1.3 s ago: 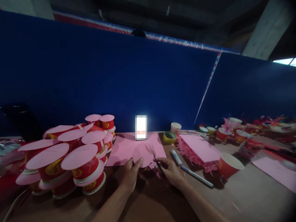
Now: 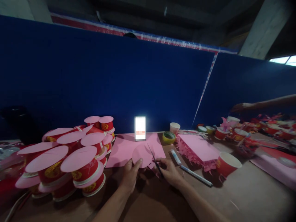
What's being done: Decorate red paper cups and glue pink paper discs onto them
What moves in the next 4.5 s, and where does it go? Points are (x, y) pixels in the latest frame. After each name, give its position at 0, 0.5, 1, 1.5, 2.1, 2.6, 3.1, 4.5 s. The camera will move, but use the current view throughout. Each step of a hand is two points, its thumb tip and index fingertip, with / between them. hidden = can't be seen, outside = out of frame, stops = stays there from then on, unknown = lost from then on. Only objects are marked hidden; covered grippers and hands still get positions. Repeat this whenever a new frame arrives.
left hand: (143, 158)/(143, 157) (144, 160)/(144, 159) (144, 159)/(144, 158) (145, 160)/(145, 156) (144, 159)/(143, 158) (148, 161)/(144, 159) (151, 158)/(146, 158) (151, 160)/(149, 161)

